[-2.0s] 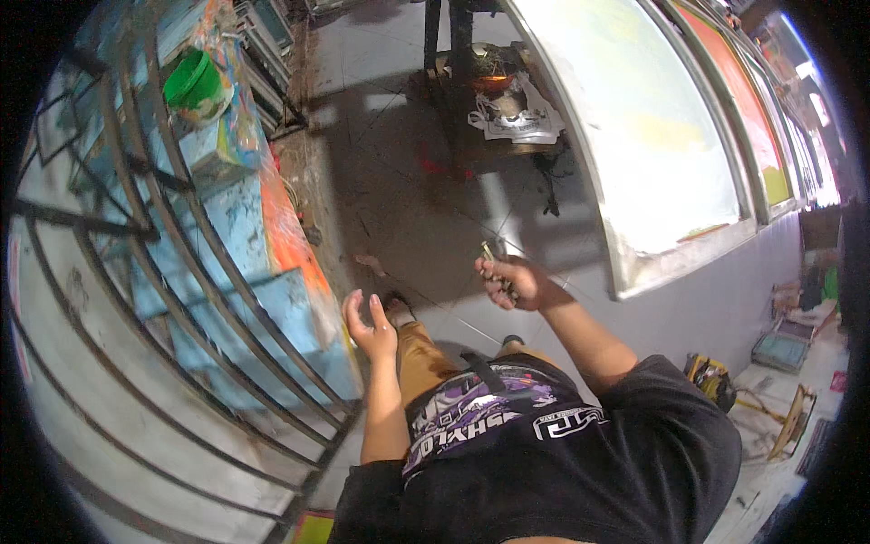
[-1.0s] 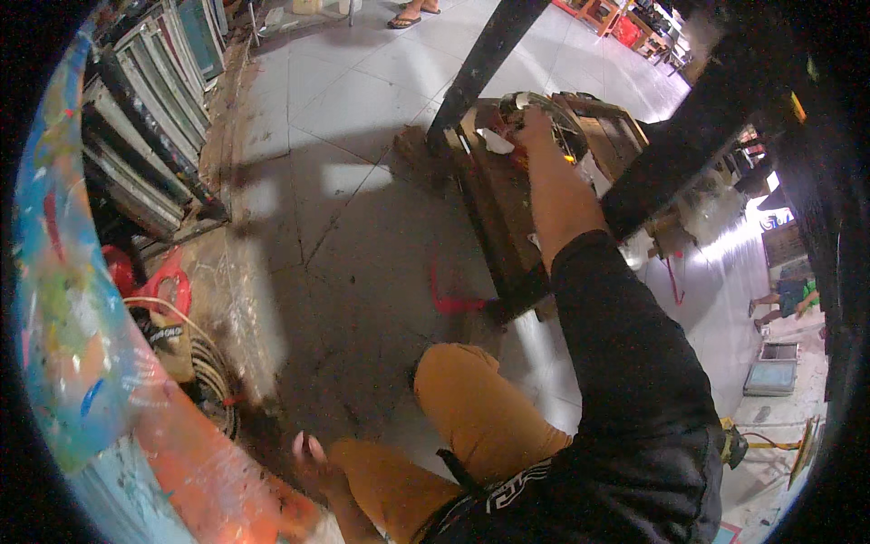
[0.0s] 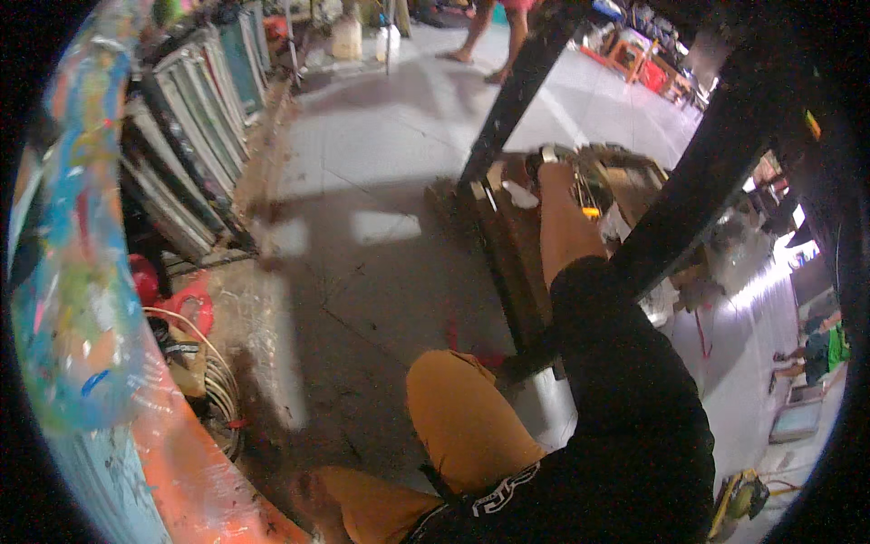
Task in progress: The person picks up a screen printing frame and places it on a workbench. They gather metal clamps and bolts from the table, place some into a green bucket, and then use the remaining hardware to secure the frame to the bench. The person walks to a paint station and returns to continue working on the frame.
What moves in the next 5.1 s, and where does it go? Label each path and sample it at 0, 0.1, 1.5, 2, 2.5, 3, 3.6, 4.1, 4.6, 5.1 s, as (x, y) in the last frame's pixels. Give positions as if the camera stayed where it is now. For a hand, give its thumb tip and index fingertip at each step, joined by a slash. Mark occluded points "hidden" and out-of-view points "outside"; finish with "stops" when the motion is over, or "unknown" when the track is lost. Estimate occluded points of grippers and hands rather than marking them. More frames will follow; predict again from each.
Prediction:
left hand: (314, 469)/(304, 463) (302, 451)/(292, 445) unknown
right hand: (562, 167)/(567, 169) (525, 161)/(529, 165) unknown

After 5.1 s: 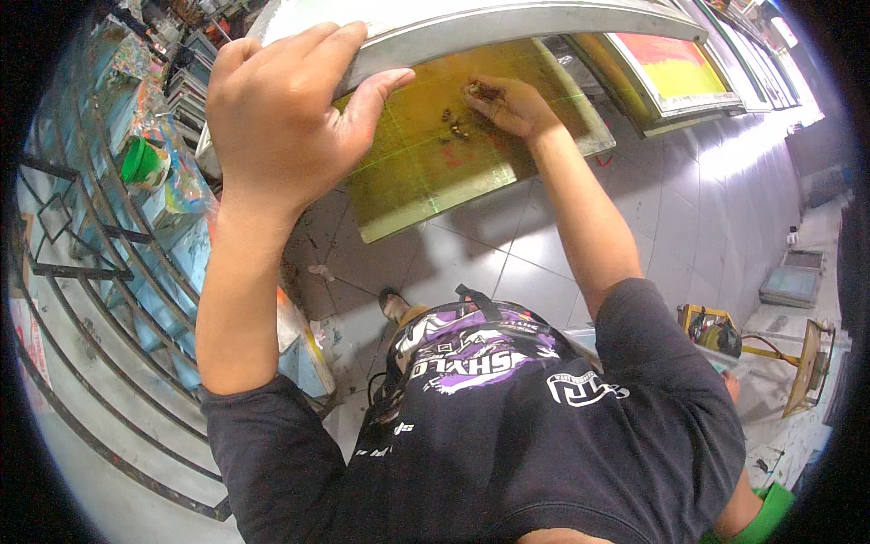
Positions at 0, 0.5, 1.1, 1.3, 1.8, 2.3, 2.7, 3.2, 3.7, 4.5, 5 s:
aluminium screen printing frame with white mesh: (428, 19) (427, 24) (426, 24) (437, 21) (439, 17) (431, 17) (431, 23) (434, 22) (452, 17) (441, 56) (401, 53)
handful of small metal nuts and clamps: (480, 92) (449, 113) (463, 105) (467, 103) (488, 84) (483, 86) (447, 120) (457, 107) (561, 98) (552, 260) (372, 260)
left hand: (395, 78)/(362, 39) (398, 82)/(365, 38) (400, 84)/(368, 44) (403, 86)/(372, 45) (397, 81)/(364, 40) (394, 80)/(364, 35) (396, 83)/(366, 39) (397, 81)/(368, 42) (400, 81)/(375, 38) (447, 211)/(427, 187) (262, 241)/(249, 237)
right hand: (473, 86)/(466, 85) (437, 111)/(454, 99) (438, 119)/(440, 121) (459, 85)/(455, 94) (480, 62)/(477, 72) (471, 61)/(466, 68) (439, 118)/(450, 113) (455, 108)/(455, 112) (548, 76)/(543, 81) (542, 238)/(543, 245) (399, 256)/(399, 247)

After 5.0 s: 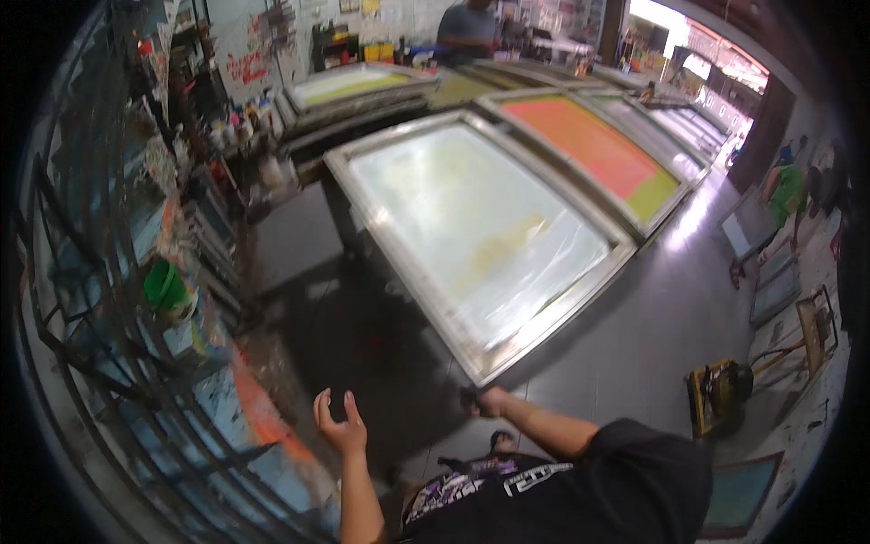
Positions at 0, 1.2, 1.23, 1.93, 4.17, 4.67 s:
left hand: (349, 397)/(330, 393) (306, 380)/(309, 383) (307, 382)/(308, 385) (302, 386)/(299, 384) unknown
right hand: (461, 404)/(457, 397) (377, 245)/(374, 245) (378, 240)/(376, 239) (365, 253)/(369, 251) (749, 200)/(772, 220) (499, 89)/(510, 89)

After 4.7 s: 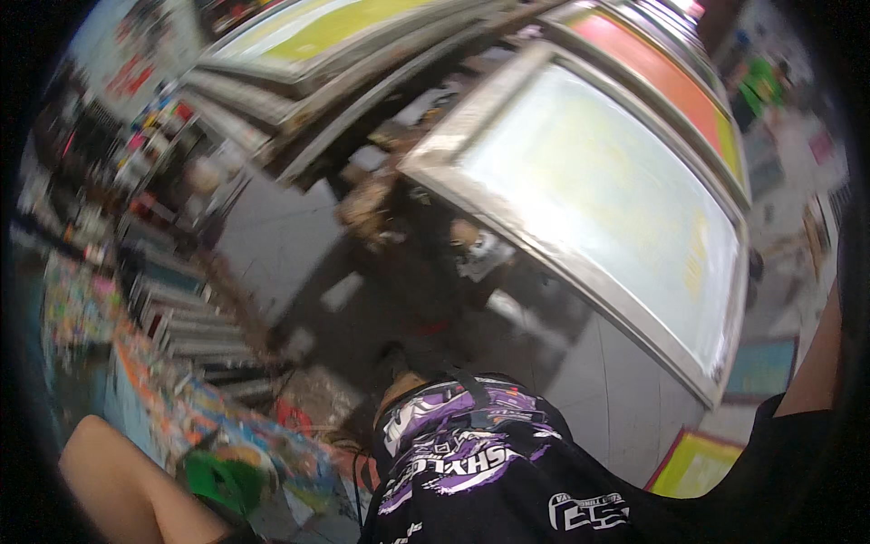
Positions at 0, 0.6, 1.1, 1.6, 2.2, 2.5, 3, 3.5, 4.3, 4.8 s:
right hand: (743, 85)/(741, 82) (153, 4)/outside (131, 67)/(137, 56) (150, 84)/(151, 84) (181, 94)/(183, 95) (189, 86)/(192, 86) (199, 85)/(203, 85) (198, 89)/(203, 89) (240, 68)/(243, 68) (258, 46)/(260, 47)

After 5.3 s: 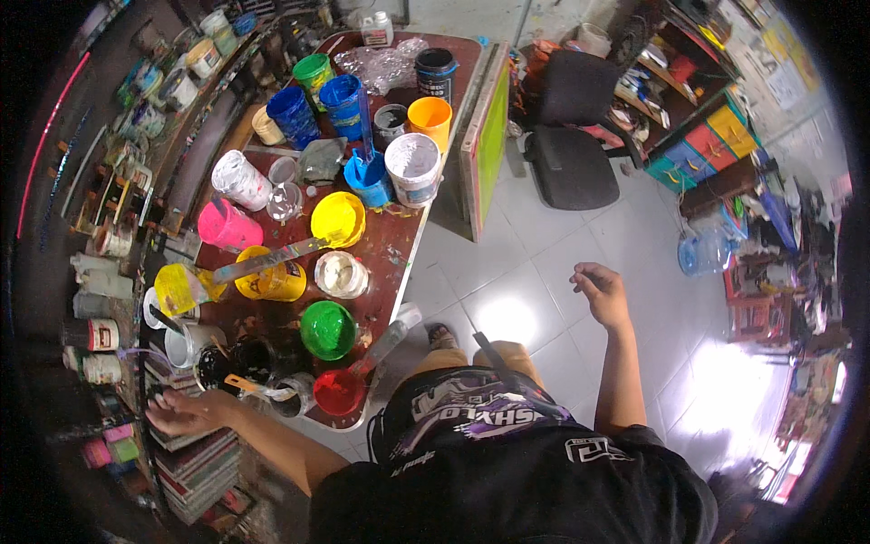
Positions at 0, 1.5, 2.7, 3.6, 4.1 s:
left hand: (164, 398)/(148, 408) (393, 405)/(398, 381) (415, 429)/(424, 405) (399, 386)/(367, 402) (361, 182)/(334, 191)
right hand: (577, 276)/(575, 270) (413, 100)/(406, 104) (415, 107)/(410, 112) (433, 83)/(424, 84) (525, 62)/(520, 65)

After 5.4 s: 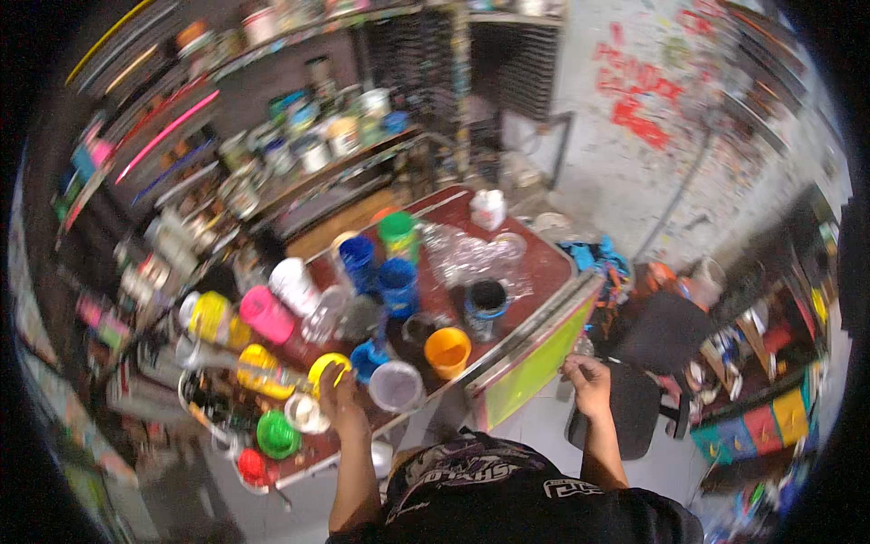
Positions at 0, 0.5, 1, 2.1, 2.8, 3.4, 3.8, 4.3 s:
left hand: (346, 374)/(336, 363) (323, 441)/(286, 428) (323, 455)/(330, 456) (387, 455)/(372, 451) (312, 484)/(278, 466) (287, 524)/(269, 522) outside outside
right hand: (568, 364)/(564, 364) (477, 356)/(476, 353) (387, 322)/(381, 311) (387, 340)/(381, 328) (313, 390)/(313, 382) (285, 441)/(283, 435) (231, 536)/(234, 536) outside

